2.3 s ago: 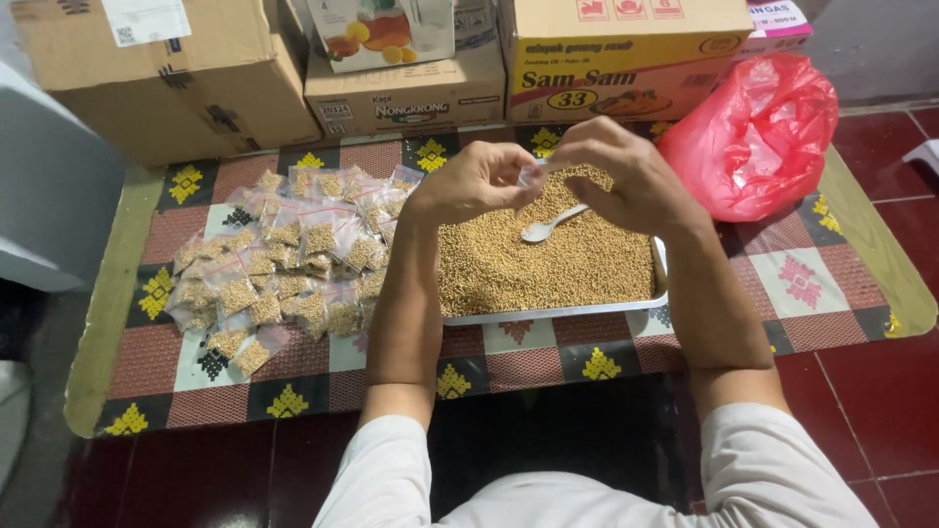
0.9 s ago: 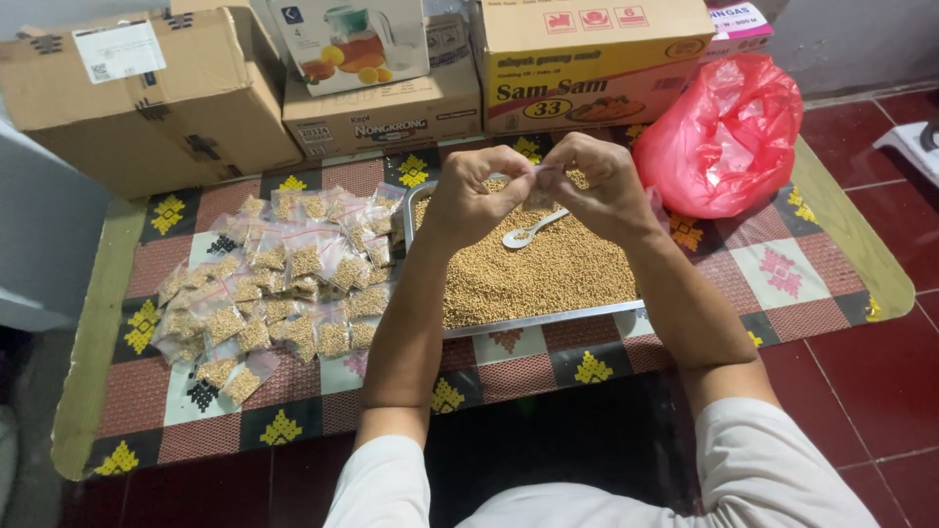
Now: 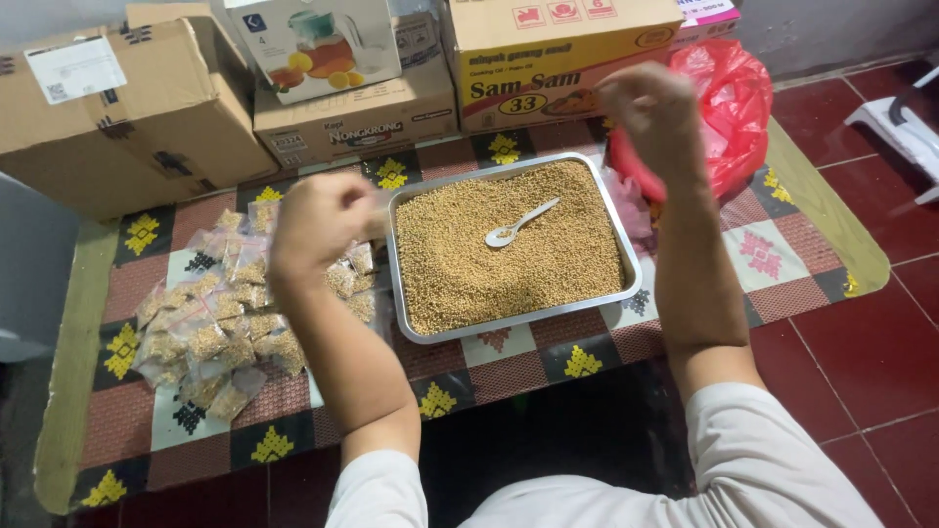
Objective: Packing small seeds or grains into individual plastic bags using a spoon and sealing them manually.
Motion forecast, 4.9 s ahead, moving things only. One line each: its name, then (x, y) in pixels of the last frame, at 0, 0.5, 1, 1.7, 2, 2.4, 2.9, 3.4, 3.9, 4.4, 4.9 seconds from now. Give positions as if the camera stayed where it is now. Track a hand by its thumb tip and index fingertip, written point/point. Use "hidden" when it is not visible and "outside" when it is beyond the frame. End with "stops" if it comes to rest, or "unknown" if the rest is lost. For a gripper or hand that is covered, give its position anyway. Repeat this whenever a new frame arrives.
small clear zip bag: hidden hidden hidden (516, 157) (506, 149) (500, 161) (495, 167) (493, 170) (499, 174) (491, 181) (496, 157)
left hand: (373, 197)/(380, 196) (351, 187)/(343, 173) (377, 187)/(367, 172) (508, 163)/(506, 169) (479, 166)/(483, 178) (496, 164)/(490, 178) (489, 166)/(489, 183) (486, 159)/(490, 179) (493, 159)/(490, 179) (475, 148)/(486, 158) (521, 178)/(495, 128)
right hand: (605, 92)/(603, 89) (672, 149)/(668, 134) (687, 139)/(681, 129) (536, 148)/(525, 172) (526, 152)/(521, 154) (511, 171)/(509, 172) (516, 175)/(510, 164) (522, 167)/(515, 164) (518, 171)/(508, 166) (513, 175)/(502, 177) (527, 152)/(495, 150)

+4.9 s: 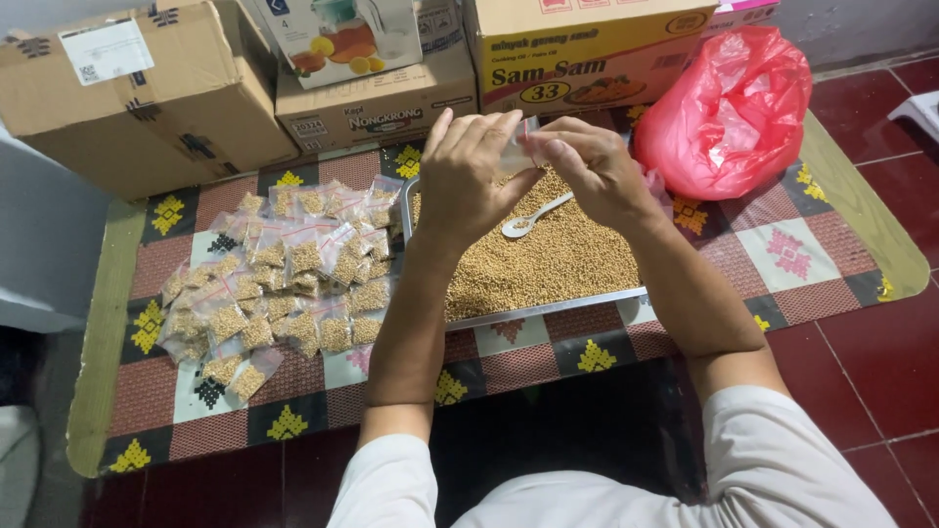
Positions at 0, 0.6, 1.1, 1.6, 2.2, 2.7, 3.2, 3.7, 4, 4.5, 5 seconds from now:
white plastic spoon: (531, 220) (531, 220) (527, 220) (527, 204) (526, 171) (528, 176) (533, 168) (531, 207) (520, 196) (516, 163) (527, 219)
small clear zip bag: (519, 147) (509, 153) (472, 151) (469, 163) (485, 179) (505, 181) (503, 180) (484, 177) (486, 183) (487, 183) (514, 155)
left hand: (544, 170)/(519, 117) (520, 166)/(507, 139) (483, 164)/(473, 138) (474, 177)/(466, 158) (486, 193)/(484, 178) (502, 192)/(499, 186) (500, 194)/(501, 183) (493, 190)/(487, 179) (485, 193)/(482, 186) (489, 191)/(484, 187) (526, 171)/(508, 156)
right hand: (553, 143)/(519, 140) (539, 142)/(519, 147) (542, 202)/(550, 210) (543, 198)/(545, 195) (551, 172)/(545, 161) (552, 176)/(557, 179) (563, 173)/(568, 165) (547, 196)/(550, 189) (541, 189)/(538, 180) (551, 167)/(552, 162) (524, 173)/(527, 175)

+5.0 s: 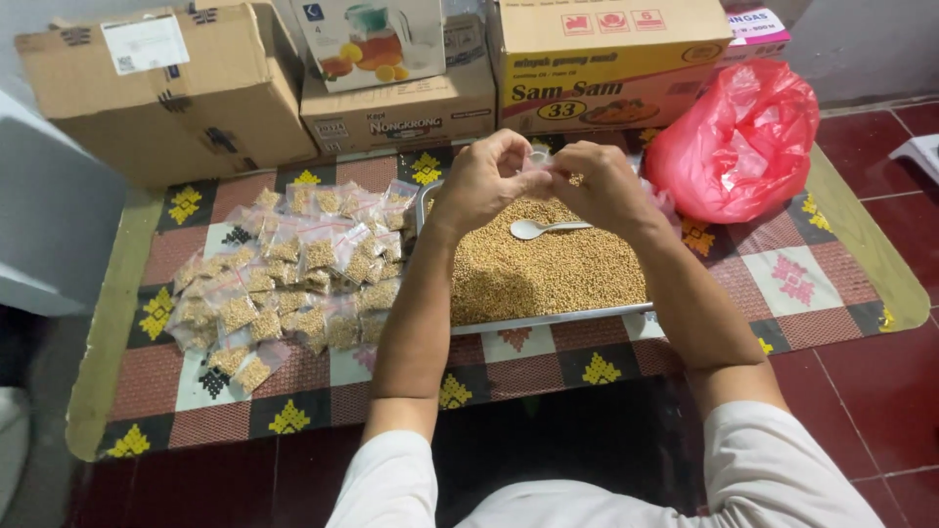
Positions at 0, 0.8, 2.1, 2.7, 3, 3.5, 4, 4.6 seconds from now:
small clear zip bag: (536, 164) (543, 184) (541, 186) (334, 200) hidden hidden hidden hidden
small clear zip bag: hidden hidden hidden hidden hidden hidden (610, 116) (520, 122)
small clear zip bag: hidden hidden hidden hidden hidden hidden (650, 102) (571, 163)
left hand: (547, 180)/(529, 165) (534, 180)/(535, 181) (538, 168)/(538, 176) (305, 182)/(309, 166) (347, 153)/(340, 128) (422, 144)/(413, 117) (535, 157)/(533, 149) (511, 137)/(510, 148)
right hand: (544, 182)/(547, 184) (541, 175)/(539, 168) (555, 169)/(551, 170) (690, 83)/(687, 72) (735, 147)/(740, 143) (742, 149)/(730, 142) (668, 84)/(662, 97) (573, 135)/(561, 132)

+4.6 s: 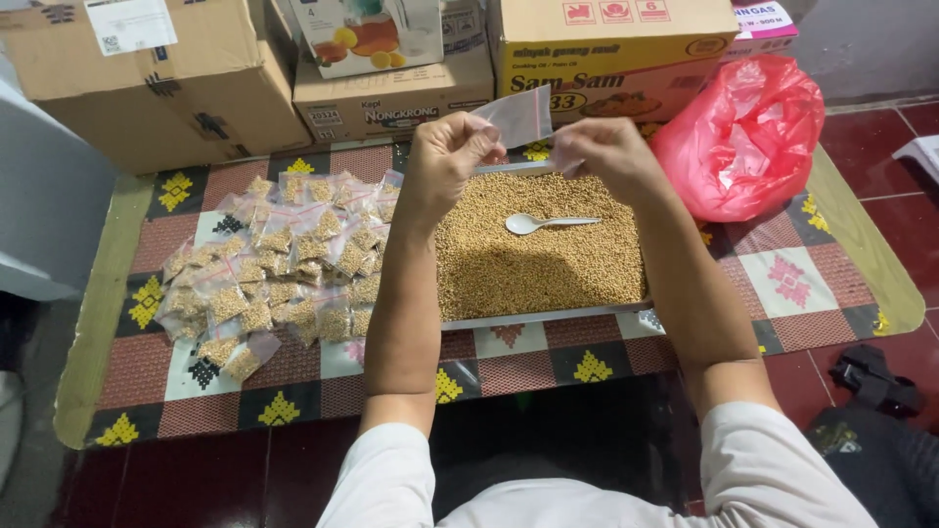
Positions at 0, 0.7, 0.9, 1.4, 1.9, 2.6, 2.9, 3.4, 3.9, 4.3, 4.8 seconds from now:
white plastic spoon: (544, 223) (544, 223) (544, 223) (544, 223) (544, 223) (523, 215) (529, 207) (536, 175) (539, 178) (532, 178) (531, 172)
small clear zip bag: (514, 117) (530, 156) (527, 163) (528, 164) (523, 162) (483, 143) (482, 155) (485, 170) (512, 180) (514, 192) (508, 193)
small clear zip bag: (566, 158) (539, 203) stops
left hand: (504, 132)/(504, 144) (532, 154)/(526, 162) (523, 148)/(525, 168) (528, 149)/(530, 169) (553, 180)/(532, 133) (503, 157)/(488, 127) (494, 174)/(482, 143) (493, 186)/(484, 166) (518, 196)/(506, 179) (518, 211)/(513, 178) (505, 197)/(504, 172)
right hand: (568, 130)/(556, 127) (551, 153)/(545, 156) (562, 148)/(550, 140) (551, 167)/(537, 173) (548, 164)/(533, 160) (544, 205)/(552, 209) (542, 186)/(553, 195) (558, 174)/(553, 165) (562, 182)/(560, 179) (554, 182)/(555, 181) (561, 180)/(565, 176)

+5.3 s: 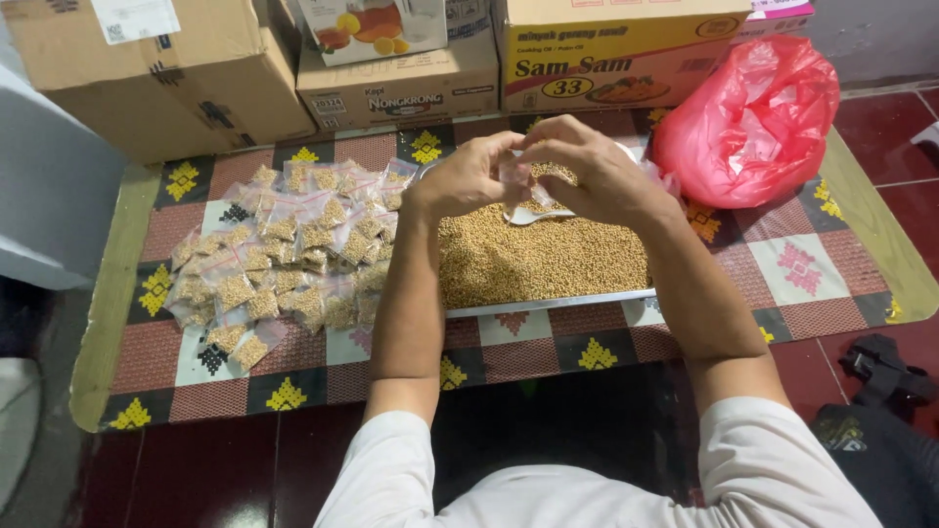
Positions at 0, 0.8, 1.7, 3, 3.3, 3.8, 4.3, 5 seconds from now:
white plastic spoon: (537, 216) (537, 216) (537, 216) (537, 158) (528, 162) (542, 209) stops
small clear zip bag: (515, 176) (531, 168) (506, 149) (495, 172) (500, 170) (515, 183) (538, 171) (539, 160)
left hand: (537, 196)/(537, 157) (540, 168)/(546, 165) (513, 158)/(519, 139) (497, 189)/(489, 177) (501, 186)/(491, 177) (521, 197)/(528, 187) (531, 164)/(536, 161) (544, 153)/(542, 156)
right hand: (545, 175)/(524, 162) (545, 159)/(541, 153) (557, 158)/(552, 155) (570, 160)/(566, 147) (561, 170)/(561, 166) (544, 184)/(523, 174) (548, 165)/(540, 159) (545, 150)/(544, 148)

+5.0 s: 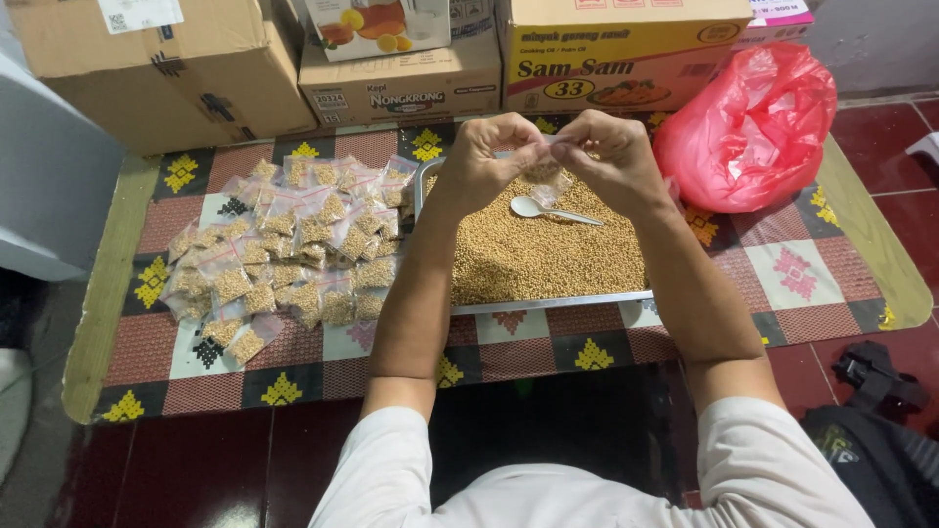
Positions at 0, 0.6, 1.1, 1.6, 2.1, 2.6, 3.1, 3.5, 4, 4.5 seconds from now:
small clear zip bag: (543, 161) (546, 161) (448, 176) hidden hidden hidden hidden hidden hidden hidden
small clear zip bag: (547, 192) (547, 192) (547, 192) (551, 190) (539, 170) (560, 165) (556, 163) (548, 152) (537, 154) (530, 156)
left hand: (549, 154)/(546, 157) (546, 145)/(540, 154) (441, 163)/(452, 166) (461, 156)/(459, 136) (511, 185)/(504, 158) (557, 194)/(571, 130) (565, 190)/(571, 149) (558, 172)/(561, 146) (551, 169)/(552, 152) (548, 170)/(546, 148)
right hand: (549, 151)/(548, 150) (560, 143)/(559, 146) (577, 129)/(569, 121) (559, 176)/(539, 155) (558, 171)/(552, 167) (567, 164)/(562, 159) (559, 166)/(552, 165) (557, 163)/(551, 163) (552, 159)/(538, 160) (550, 162)/(536, 162)

